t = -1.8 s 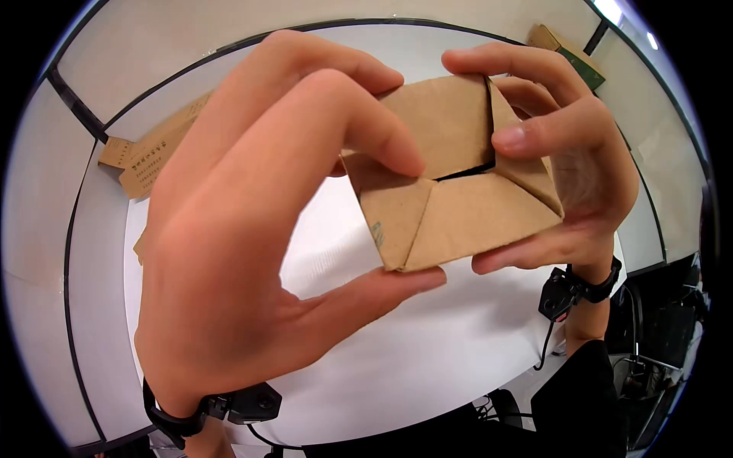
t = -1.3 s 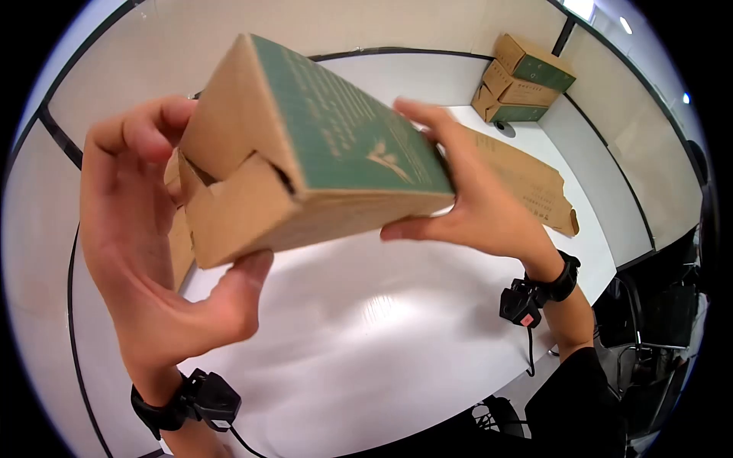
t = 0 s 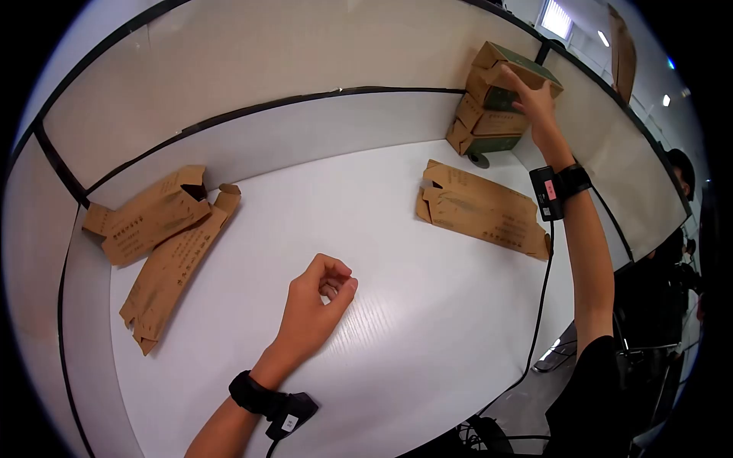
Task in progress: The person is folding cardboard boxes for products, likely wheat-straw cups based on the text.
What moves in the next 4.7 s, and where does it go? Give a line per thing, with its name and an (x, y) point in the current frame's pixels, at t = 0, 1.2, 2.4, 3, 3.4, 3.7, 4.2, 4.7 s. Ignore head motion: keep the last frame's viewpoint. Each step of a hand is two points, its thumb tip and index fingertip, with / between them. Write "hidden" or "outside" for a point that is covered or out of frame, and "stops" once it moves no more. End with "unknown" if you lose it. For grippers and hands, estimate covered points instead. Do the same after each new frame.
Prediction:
green and brown cardboard box: (515, 69) (539, 86) hidden (509, 69) (524, 74) (525, 75) (514, 66) (515, 66)
green and brown cardboard box: (496, 94) (496, 94) (503, 105) (506, 96) (516, 100) (515, 103) (506, 91) (506, 91)
green and brown cardboard box: (483, 141) (483, 141) (488, 145) (492, 144) (492, 144) (492, 144) (489, 140) (465, 141)
left hand: (352, 284)/(345, 278) (352, 285)/(349, 285) (472, 153)/(446, 132) (470, 147)/(439, 124) (461, 153)/(450, 140) (461, 168)/(448, 149) (473, 152)/(450, 123) (445, 164)/(420, 139)
right hand: (500, 71)/(535, 79) (536, 150)/(555, 117) (518, 110)/(540, 65) (518, 112)/(541, 66) (519, 117)/(552, 76) (519, 115)/(549, 72) (483, 110)/(532, 69) (476, 116)/(524, 79)

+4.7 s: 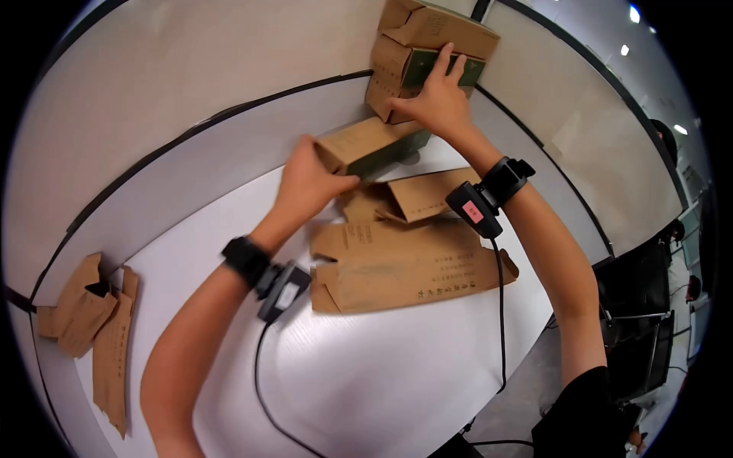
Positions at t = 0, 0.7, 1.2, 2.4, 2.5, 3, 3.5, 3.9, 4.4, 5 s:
green and brown cardboard box: (438, 29) (440, 53) (439, 56) stops
green and brown cardboard box: (424, 66) (418, 95) (404, 101) (424, 97) stops
green and brown cardboard box: (407, 103) (404, 135) (409, 165) stops
green and brown cardboard box: (372, 147) (239, 235) (229, 255) (241, 283) (262, 303) (626, 35) hidden hidden hidden hidden
brown cardboard carton with green side: (421, 196) (421, 196) (421, 196) (421, 196) (421, 196) (421, 196) (396, 190) (312, 231) (244, 258) (176, 327)
left hand: (353, 178)/(319, 150) (195, 295)/(216, 277) (203, 322)/(216, 292) (210, 335)/(215, 292) (217, 344)/(223, 296) (178, 312)/(216, 299) (197, 320)/(219, 307) (218, 321)/(225, 300) (206, 318)/(195, 312) unknown
right hand: (390, 103)/(452, 44) (395, 109)/(469, 69) (404, 82)/(450, 51) (377, 145)/(411, 139) (389, 178)/(379, 143) (664, 96)/(613, 60) (447, 155)/(470, 145) (401, 204)/(404, 197) (336, 261)/(364, 193) (216, 430)/(159, 320)

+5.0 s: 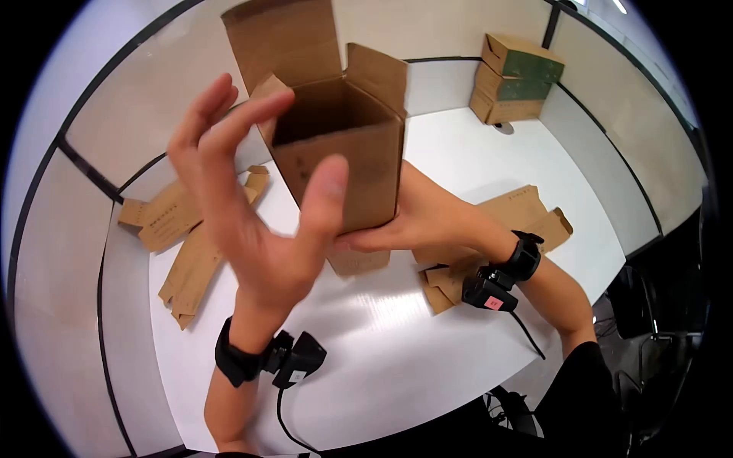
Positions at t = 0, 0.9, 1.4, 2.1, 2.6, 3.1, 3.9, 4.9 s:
brown cardboard carton with green side: (341, 166) (337, 192) (335, 195) (336, 180) (272, 163) (375, 113) (367, 202) (377, 201)
left hand: (325, 160)/(267, 87) (343, 165)/(298, 109) (320, 165)/(310, 118) (355, 178)/(337, 138) (150, 156)/(167, 138) (281, 131)/(264, 79) (343, 187)/(322, 156) (359, 225)/(306, 167)
right hand: (344, 250)/(331, 157) (366, 151)/(367, 103) (369, 161)/(349, 139) (329, 207)/(320, 164) (339, 217)/(328, 136) (415, 122)/(422, 7) (384, 210)/(379, 154) (401, 227)/(402, 161)

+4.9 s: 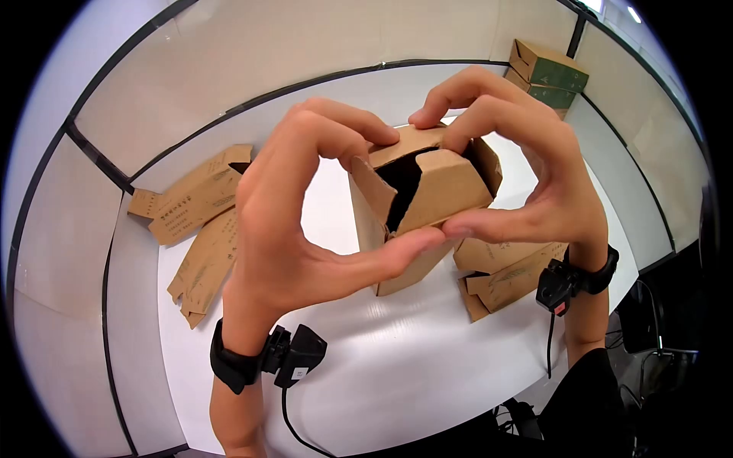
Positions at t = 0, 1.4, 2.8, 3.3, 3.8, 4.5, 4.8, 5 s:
brown cardboard carton with green side: (418, 206) (409, 208) (419, 201) (391, 160) (386, 147) hidden (583, 38) (580, 42)
left hand: (409, 233)/(364, 166) (419, 236)/(402, 151) (430, 244)/(413, 156) (386, 193)/(313, 109) (391, 195)/(303, 100) (378, 203)/(388, 190) (368, 193)/(385, 201) (390, 204)/(398, 212)
right hand: (452, 237)/(462, 167) (464, 206)/(454, 188) (471, 209)/(468, 200) (453, 242)/(417, 114) (441, 209)/(419, 76) (510, 41)/(520, 4) (536, 53)/(540, 34) (542, 47)/(541, 28)

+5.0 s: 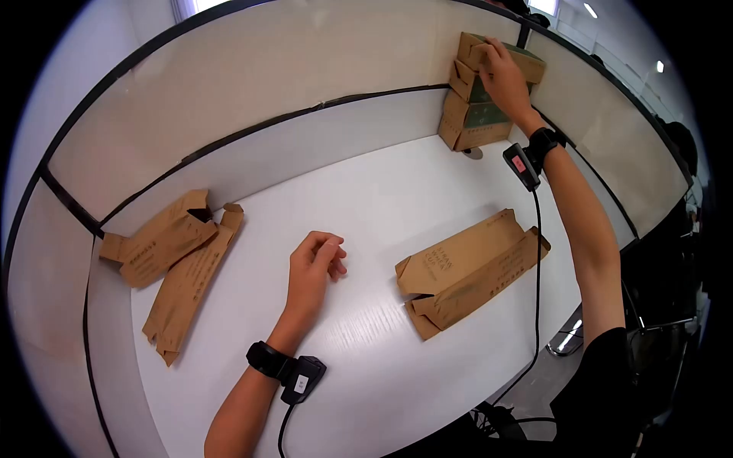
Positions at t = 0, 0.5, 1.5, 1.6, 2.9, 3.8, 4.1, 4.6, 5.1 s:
brown cardboard carton with green side: (470, 271) (467, 276) (331, 196) (297, 210) (328, 220) (334, 233) (335, 236) (330, 241) (228, 216)
left hand: (333, 239)/(342, 245) (397, 290)/(382, 263) (326, 245)/(288, 176) (328, 244)/(273, 180) (370, 254)/(259, 170) (351, 246)/(286, 189) (357, 257)/(286, 186) (353, 259)/(304, 206) (101, 236)/(127, 198)
right hand: (480, 65)/(478, 46) (506, 251)/(504, 212) (474, 34)/(396, 59) (438, 114)/(365, 90) (326, 167)/(316, 172) (308, 170)/(315, 170) (311, 177)/(309, 173) (317, 179)/(310, 162) (353, 241)/(320, 157)

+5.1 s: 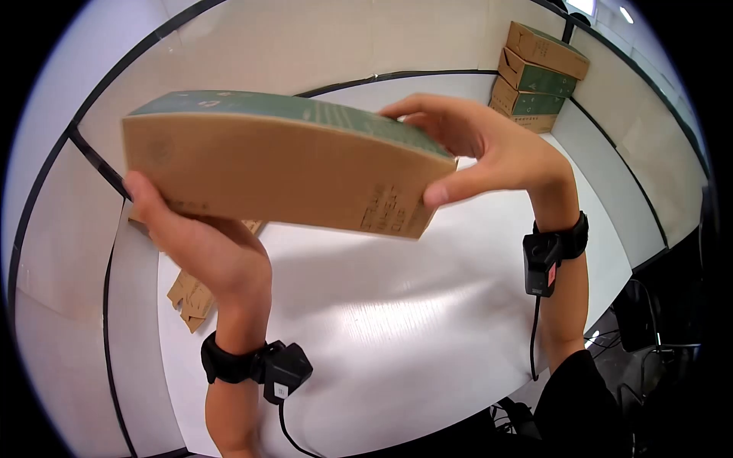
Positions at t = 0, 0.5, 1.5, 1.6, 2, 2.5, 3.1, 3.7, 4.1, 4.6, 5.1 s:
brown cardboard carton with green side: (289, 166) (459, 191) (459, 230) (459, 230) (461, 239) (418, 174) (363, 177) (348, 180) (359, 180) (349, 201) (369, 239)
left hand: (137, 181)/(170, 146) (393, 197)/(364, 137) (427, 264)/(403, 184) (417, 271)/(403, 195) (435, 272)/(427, 236) (384, 202)/(372, 208) (292, 147)/(327, 192) (287, 174)/(298, 136) (308, 180)/(334, 169) (318, 168)/(333, 172) (326, 175)/(343, 183)
right hand: (424, 202)/(385, 120) (419, 213)/(364, 107) (400, 190)/(378, 159) (405, 205)/(380, 165) (400, 238)/(376, 189) (384, 139)/(379, 111) (368, 140)/(401, 131) (379, 183)/(422, 161) (372, 203)/(377, 154) (382, 218)/(391, 198) (430, 198)/(436, 173)

